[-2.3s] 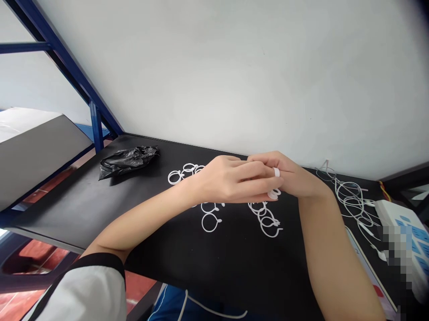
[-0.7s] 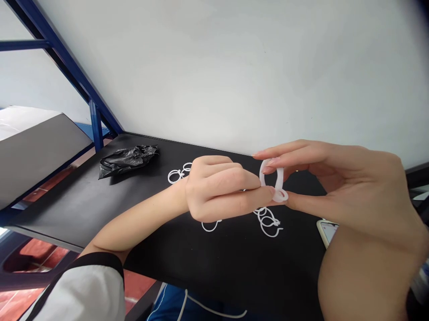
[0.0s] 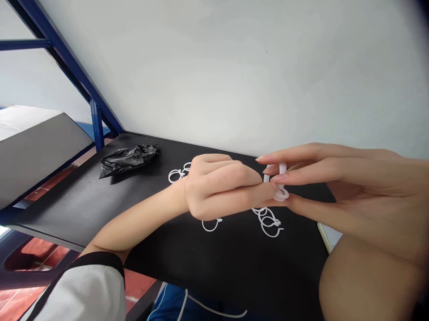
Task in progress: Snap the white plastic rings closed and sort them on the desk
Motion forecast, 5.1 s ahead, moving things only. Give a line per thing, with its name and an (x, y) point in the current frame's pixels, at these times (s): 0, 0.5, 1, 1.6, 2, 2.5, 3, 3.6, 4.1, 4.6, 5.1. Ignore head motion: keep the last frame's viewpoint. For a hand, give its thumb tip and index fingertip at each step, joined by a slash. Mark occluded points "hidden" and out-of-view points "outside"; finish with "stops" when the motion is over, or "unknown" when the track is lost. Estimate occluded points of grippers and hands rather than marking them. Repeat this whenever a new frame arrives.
white plastic snap ring: (276, 181) (274, 186) (274, 186) (261, 196) (273, 184) (270, 183) (256, 186) (239, 180) (234, 186) stops
left hand: (272, 201)/(278, 194) (295, 207)/(274, 184) (290, 205)/(272, 189) (285, 204)/(264, 189) (280, 234)/(287, 165) (280, 226)/(290, 169) (281, 215)/(278, 180) (272, 202)/(261, 180) (263, 198)/(254, 187) (262, 194)/(253, 189) (265, 192)/(253, 188)
right hand: (276, 195)/(274, 189) (271, 199)/(271, 184) (275, 198)/(281, 195) (269, 197)/(275, 202) (285, 185)/(295, 189) (293, 188)/(309, 187) (298, 199)/(301, 192) (269, 187)/(272, 196) (274, 192)/(267, 205) (273, 192)/(271, 207) (280, 189)/(275, 209)

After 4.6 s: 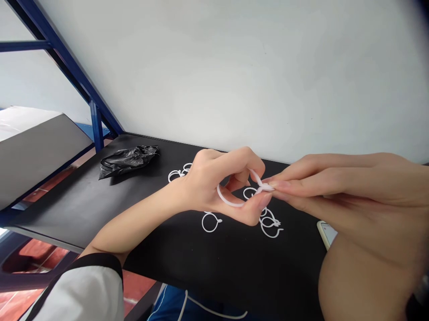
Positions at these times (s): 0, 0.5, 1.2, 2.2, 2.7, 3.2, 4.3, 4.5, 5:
white plastic snap ring: (239, 185) (242, 185) (224, 191) hidden hidden hidden hidden hidden hidden
white plastic snap ring: hidden hidden hidden (284, 194) (310, 224) (289, 209) (275, 234) (271, 230) (261, 245)
left hand: (267, 193)/(258, 189) (270, 191)/(258, 187) (237, 188)/(227, 186) (291, 195)/(297, 184) (329, 254)/(338, 209) (315, 238)/(324, 195) (305, 253)/(289, 214) (314, 246)/(303, 222) outside/(272, 231)
right hand: (278, 191)/(277, 205) (285, 188)/(281, 207) (260, 200)/(253, 193) (281, 192)/(279, 187) (300, 211)/(306, 212) (279, 215)/(298, 224) (322, 252)/(328, 272) (322, 247)/(322, 270) (313, 256)/(307, 278)

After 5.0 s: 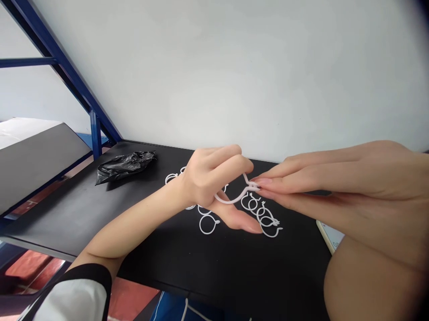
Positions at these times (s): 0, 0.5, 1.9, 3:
white plastic snap ring: (232, 186) (229, 188) (221, 200) (221, 188)
left hand: (270, 228)/(244, 182) (244, 188)/(234, 186) (240, 191)/(217, 190) (221, 187)/(217, 182)
right hand: (269, 186)/(264, 201) (262, 188)/(255, 204) (247, 199)/(242, 218) (254, 201)/(251, 197)

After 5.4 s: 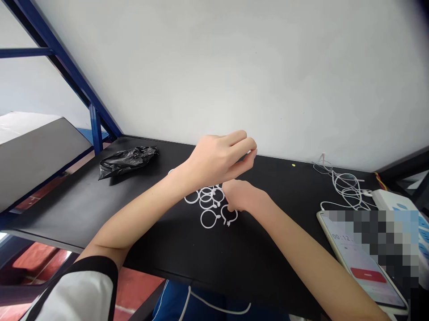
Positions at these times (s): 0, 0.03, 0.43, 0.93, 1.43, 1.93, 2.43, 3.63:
white plastic snap ring: (229, 213) (230, 213) (259, 167) (270, 156) (282, 164) (276, 156) (275, 158) (262, 174)
left hand: (249, 148)/(247, 155) (249, 148)/(247, 155) (260, 160)/(243, 165) (257, 149)/(252, 158) (293, 184)/(283, 150) (281, 168)/(291, 140) (287, 165)/(297, 139) (275, 182)/(273, 171)
right hand: (227, 202)/(233, 198) (227, 202)/(233, 198) (261, 161)/(257, 165) (265, 148)/(258, 151) (273, 153)/(285, 166) (298, 168)/(291, 156) (304, 161)/(302, 166) (306, 176)/(293, 181)

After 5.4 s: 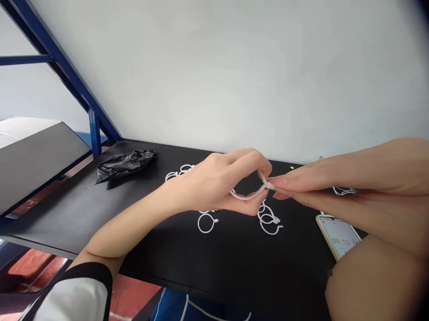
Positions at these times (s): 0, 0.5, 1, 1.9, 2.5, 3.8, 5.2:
white plastic snap ring: (248, 184) (246, 185) (220, 187) hidden hidden hidden hidden
white plastic snap ring: (264, 203) (264, 203) (258, 204) (258, 163) (279, 182) (260, 180) (253, 179)
left hand: (259, 189)/(261, 183) (258, 195)/(254, 187) (213, 191)/(220, 186) (248, 190)/(241, 165) (283, 202)/(260, 166) (269, 206)/(239, 172) (277, 205)/(259, 163)

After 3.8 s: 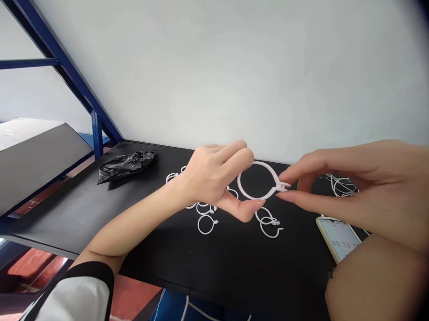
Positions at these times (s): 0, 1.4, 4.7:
white plastic snap ring: (258, 181) (251, 180) (245, 180)
left hand: (266, 206)/(238, 174) (275, 205)/(258, 165) (259, 181)/(249, 173)
right hand: (281, 191)/(279, 186) (284, 180)/(277, 188) (283, 185)/(280, 195)

